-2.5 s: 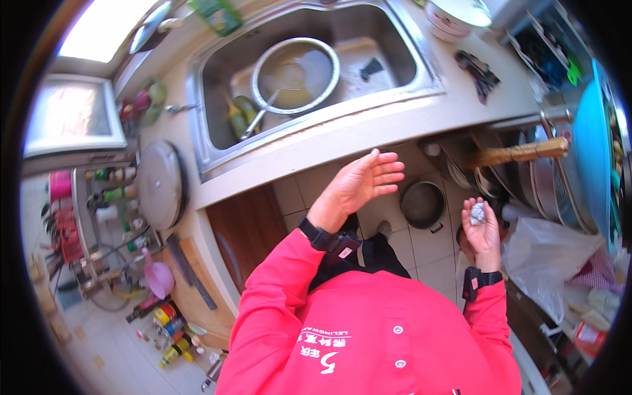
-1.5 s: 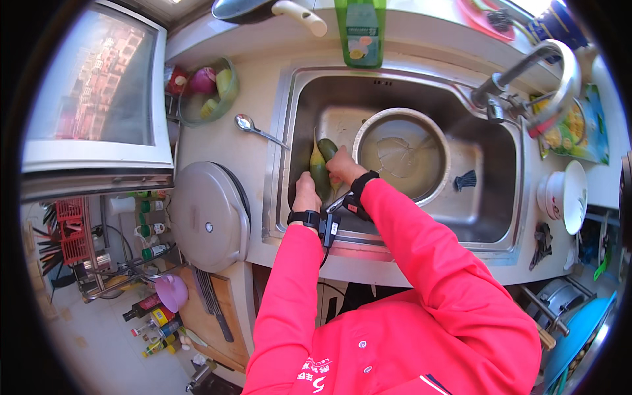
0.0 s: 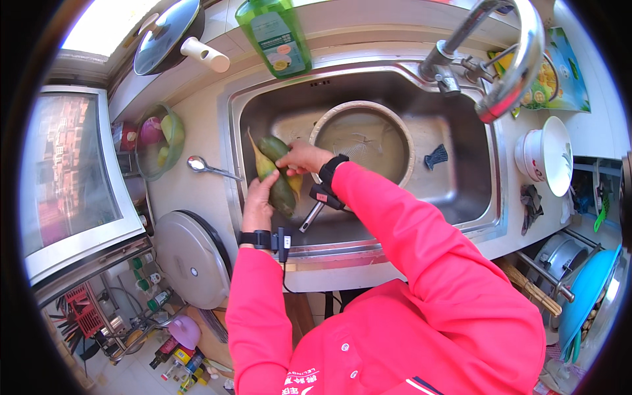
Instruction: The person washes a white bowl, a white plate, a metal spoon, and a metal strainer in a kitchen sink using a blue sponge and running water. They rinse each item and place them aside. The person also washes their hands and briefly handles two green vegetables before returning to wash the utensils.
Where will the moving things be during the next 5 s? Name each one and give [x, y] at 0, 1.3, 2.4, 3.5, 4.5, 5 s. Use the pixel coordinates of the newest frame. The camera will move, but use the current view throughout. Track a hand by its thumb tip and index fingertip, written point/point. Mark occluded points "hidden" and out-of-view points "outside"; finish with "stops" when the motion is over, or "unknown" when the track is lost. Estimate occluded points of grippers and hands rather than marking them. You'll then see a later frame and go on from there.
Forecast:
green radish with yellowish tapered end: [274, 182] [361, 150] hidden [347, 185] [406, 172] [430, 204]
green radish with long thin root: [279, 156] [380, 172] [368, 168] [370, 178] [433, 172] [454, 200]
small crumpled white wipe: hidden hidden [375, 180] [395, 191] [439, 199] [456, 223]
wire strainer with metal handle: [317, 209] [327, 163] [307, 160] stops
left hand: [276, 170]/[276, 168] [323, 171]/[322, 172] [355, 160]/[345, 160] [348, 174]/[345, 179] [404, 166]/[389, 163] [430, 198]/[412, 185]
right hand: [278, 164]/[282, 162] [379, 180]/[389, 182] [369, 170]/[367, 173] [378, 183]/[375, 183] [430, 186]/[426, 181] [452, 213]/[447, 201]

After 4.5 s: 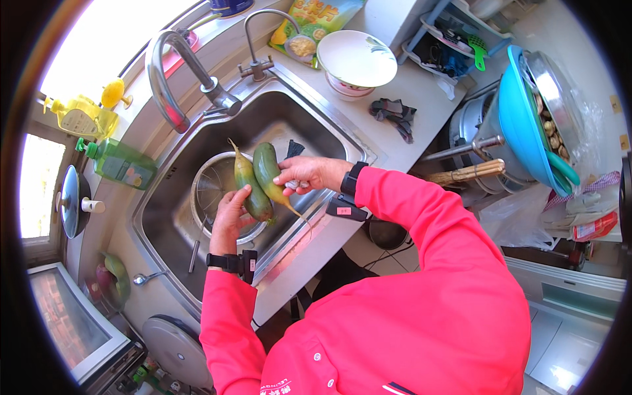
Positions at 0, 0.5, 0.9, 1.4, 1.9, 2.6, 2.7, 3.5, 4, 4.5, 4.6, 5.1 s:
green radish with yellowish tapered end: [251, 188] [276, 196] [294, 192] [361, 167] [374, 153] stops
green radish with long thin root: [268, 171] [295, 176] [313, 173] [375, 149] [386, 133] stops
small crumpled white wipe: [293, 185] [321, 190] [337, 189] [391, 172] [404, 136] [257, 202] [251, 201] [246, 191] [205, 205] [199, 226] [200, 226] [208, 209]
metal spoon: [148, 277] [148, 277] [148, 277] [148, 277] [148, 277] [148, 277] [148, 277] [146, 277] [167, 242] [180, 222] [182, 220] [199, 225]
left hand: [247, 186]/[246, 190] [271, 191]/[265, 192] [289, 188]/[280, 190] [365, 167]/[345, 171] [360, 168]/[350, 167] [199, 251]/[197, 247] [187, 256]/[189, 254] [158, 273]/[165, 276] [187, 256]/[191, 253] [206, 237]/[213, 239] [207, 237]/[215, 239] [217, 238]/[226, 238]
right hand: [275, 182]/[273, 181] [304, 187]/[298, 181] [323, 186]/[314, 171] [381, 164]/[375, 147] [391, 141]/[392, 121] [251, 204]/[245, 193] [246, 202]/[240, 194] [242, 182]/[242, 184] [212, 197]/[208, 196] [201, 222]/[198, 217] [200, 226]/[196, 223] [204, 201]/[198, 192]

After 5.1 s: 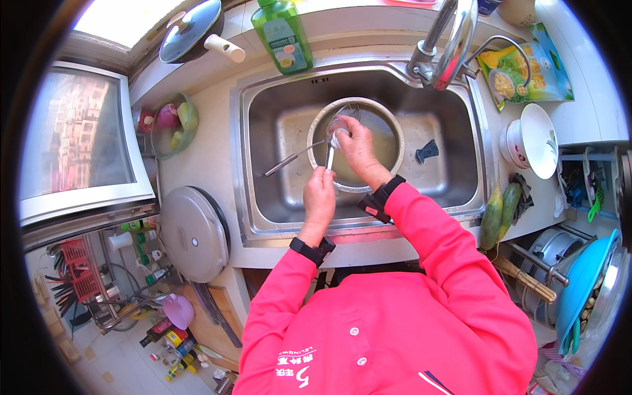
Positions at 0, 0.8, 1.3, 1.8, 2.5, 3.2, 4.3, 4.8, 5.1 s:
small crumpled white wipe: [337, 139] [355, 125] [330, 125] hidden hidden hidden hidden hidden hidden
metal spoon: [331, 150] [323, 145] [329, 153] [329, 153] [327, 141] [322, 160] [339, 140] [317, 152] [316, 144]
left hand: [327, 171]/[331, 175] [317, 170]/[324, 173] [325, 169]/[333, 170] [324, 168]/[332, 169] [300, 155]/[322, 166] [310, 160]/[326, 173] [305, 157]/[328, 168] [307, 164]/[327, 164] [316, 168]/[325, 167]
right hand: [339, 130]/[338, 118] [352, 110]/[350, 104] [335, 133]/[329, 123] [337, 141]/[333, 141] [325, 165]/[320, 166] [328, 154]/[327, 149] [325, 165]/[322, 159] [325, 189]/[322, 188] [329, 202]/[323, 204]

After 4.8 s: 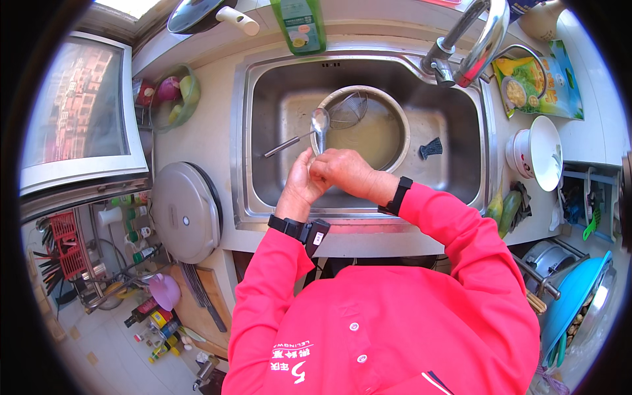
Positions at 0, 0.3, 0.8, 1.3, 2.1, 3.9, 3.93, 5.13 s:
small crumpled white wipe: hidden hidden [344, 123] [341, 110] [329, 143] [394, 145] [395, 145] [393, 113]
metal spoon: [321, 136] [321, 129] [316, 139] [336, 138] [321, 129] [352, 135] [352, 135] hidden
wire strainer with metal handle: [306, 134] [306, 134] [306, 134] [306, 134] [306, 134] [306, 134] [306, 134] [330, 139]
left hand: [309, 149]/[330, 151] [318, 153]/[328, 153] [316, 155]/[325, 157] [326, 157]/[336, 161] [319, 151]/[329, 157] [330, 141]/[324, 133] [331, 144]/[323, 134] [313, 163]/[324, 164]
right hand: [326, 176]/[323, 174] [329, 190]/[324, 190] [343, 130]/[339, 122] [340, 109]/[333, 108] [327, 123]/[319, 128] [390, 143]/[388, 147] [393, 142]/[390, 146] [395, 112]/[392, 105]

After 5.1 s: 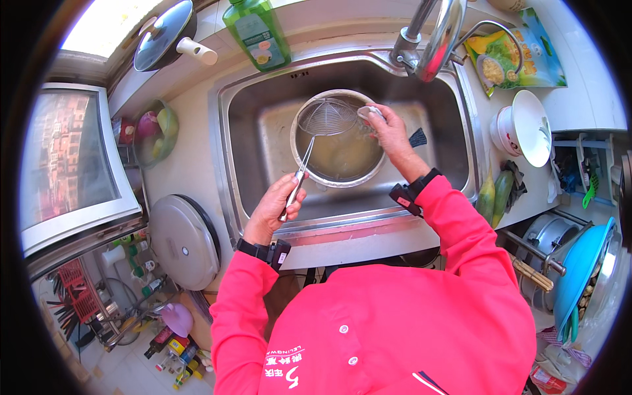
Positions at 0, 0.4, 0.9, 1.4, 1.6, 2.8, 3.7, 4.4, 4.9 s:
small crumpled white wipe: [368, 114] [314, 140] hidden hidden hidden [313, 168] [333, 202] hidden hidden
wire strainer with metal handle: [309, 150] [312, 158] [312, 149] [320, 160] [315, 154] [313, 137] [295, 161] [296, 162] [291, 156]
left hand: [296, 177]/[307, 176] [299, 177]/[312, 174] [295, 176]/[304, 181] [316, 186]/[306, 186] [314, 187]/[303, 185] [297, 171]/[301, 173] [280, 147]/[289, 147] [276, 156]/[281, 156] [268, 151]/[271, 148]
right hand: [370, 112]/[366, 106] [320, 149]/[315, 139] [317, 159]/[309, 157] [333, 162]/[329, 159] [327, 172]/[319, 169] [316, 161]/[308, 159] [328, 191]/[328, 195] [335, 172]/[322, 155] [344, 177]/[342, 166]

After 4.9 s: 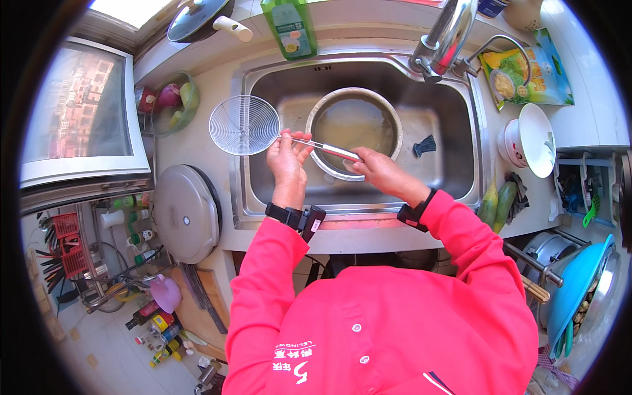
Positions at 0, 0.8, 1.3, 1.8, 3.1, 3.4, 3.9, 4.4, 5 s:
small crumpled white wipe: hidden hidden [340, 168] [349, 112] [339, 112] [334, 117] [326, 124] [323, 95] [319, 90]
wire strainer with metal handle: [305, 142] [310, 150] [309, 147] [332, 168] [338, 163] [336, 162] stops
left hand: [284, 133]/[288, 131] [299, 139]/[304, 137] [314, 149]/[318, 147] [334, 182]/[337, 173] [337, 179]/[341, 170] [337, 178]/[340, 168] [336, 176]/[339, 166] [336, 173]/[340, 164] [331, 175]/[335, 165]
right hand: [354, 167]/[353, 157] [327, 166]/[332, 156] [339, 174]/[336, 169] [357, 117]/[353, 113] [348, 113]/[348, 112] [341, 111]/[340, 111] [338, 124]/[338, 122] [322, 108]/[324, 98] [331, 104]/[329, 99]

